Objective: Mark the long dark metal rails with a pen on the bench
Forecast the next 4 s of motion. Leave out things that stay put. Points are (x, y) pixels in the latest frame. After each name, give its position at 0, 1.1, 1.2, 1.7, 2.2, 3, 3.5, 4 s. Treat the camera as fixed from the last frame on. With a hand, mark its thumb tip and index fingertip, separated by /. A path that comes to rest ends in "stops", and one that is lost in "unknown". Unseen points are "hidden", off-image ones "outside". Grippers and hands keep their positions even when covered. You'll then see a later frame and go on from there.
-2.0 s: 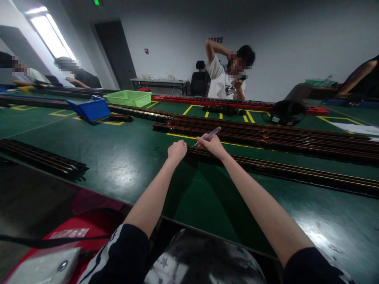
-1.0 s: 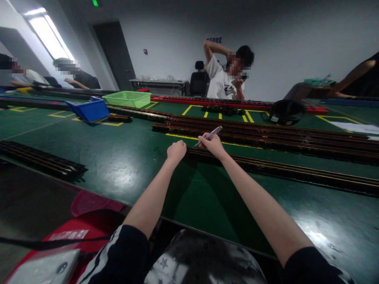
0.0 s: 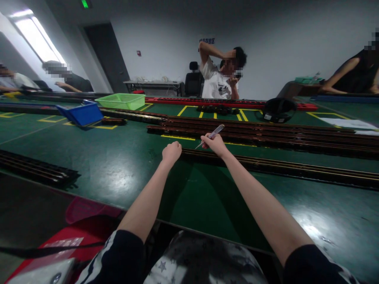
left hand: (178, 145)/(181, 150) (179, 144)/(181, 148) (181, 143)/(182, 146) (196, 147)/(195, 150) (202, 159)/(195, 152) (197, 157)/(193, 150) (197, 157)/(193, 150) (193, 156)/(189, 150)
right hand: (201, 137)/(203, 143) (201, 137)/(203, 143) (201, 138)/(203, 143) (203, 139)/(205, 143) (206, 139)/(207, 143) (207, 139)/(208, 144) (209, 139)/(211, 143) (203, 140)/(206, 144)

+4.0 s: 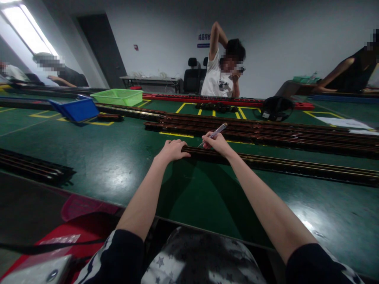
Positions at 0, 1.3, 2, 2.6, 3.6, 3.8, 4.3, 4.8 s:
bundle of long dark metal rails: (263, 163) (259, 162) (258, 162) (258, 163) (258, 162) (258, 162) (254, 161) (250, 162)

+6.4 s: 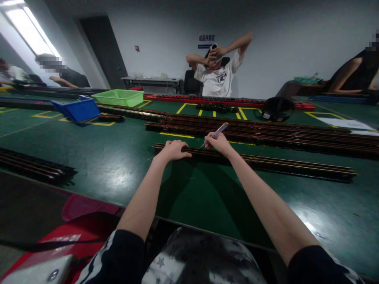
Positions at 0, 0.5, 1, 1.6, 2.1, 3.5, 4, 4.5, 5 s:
bundle of long dark metal rails: (248, 161) (247, 161) (247, 161) (245, 161) (245, 161) (239, 159) (236, 159) stops
left hand: (192, 154)/(187, 148) (191, 154)/(187, 148) (192, 154)/(187, 148) (192, 154)/(189, 148) (201, 156)/(196, 150) (193, 154)/(189, 147) (190, 153)/(187, 147) (192, 154)/(188, 147) (201, 154)/(194, 149)

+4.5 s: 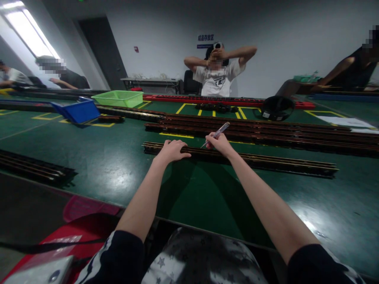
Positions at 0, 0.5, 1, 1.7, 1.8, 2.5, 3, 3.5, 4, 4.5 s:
bundle of long dark metal rails: (236, 159) (236, 159) (230, 157) (226, 156) (226, 156) (224, 156) (224, 157) (224, 156) (219, 156) (217, 155)
left hand: (192, 154)/(188, 147) (200, 154)/(194, 148) (195, 155)/(190, 148) (192, 153)/(187, 147) (192, 153)/(187, 147) (191, 153)/(185, 146) (198, 155)/(194, 146) (199, 153)/(195, 147) (194, 153)/(192, 147) (191, 152)/(189, 148)

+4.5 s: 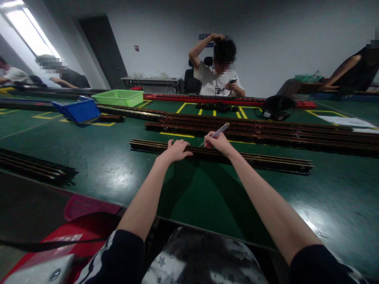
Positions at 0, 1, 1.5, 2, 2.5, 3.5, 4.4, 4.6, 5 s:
bundle of long dark metal rails: (217, 155) (217, 155) (214, 155) (214, 155) (210, 154) (206, 153) stops
left hand: (192, 152)/(190, 147) (191, 152)/(189, 147) (191, 153)/(188, 146) (201, 154)/(195, 148) (198, 153)/(192, 147) (194, 154)/(189, 147) (193, 153)/(188, 147) (193, 154)/(188, 147) (202, 156)/(198, 148)

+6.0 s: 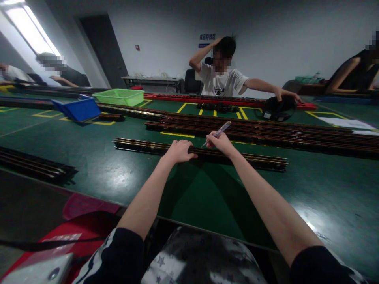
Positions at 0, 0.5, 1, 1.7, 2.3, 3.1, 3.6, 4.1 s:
bundle of long dark metal rails: (200, 152) (195, 152) (195, 152) (192, 151) (192, 151) (190, 151) (188, 151) (187, 151)

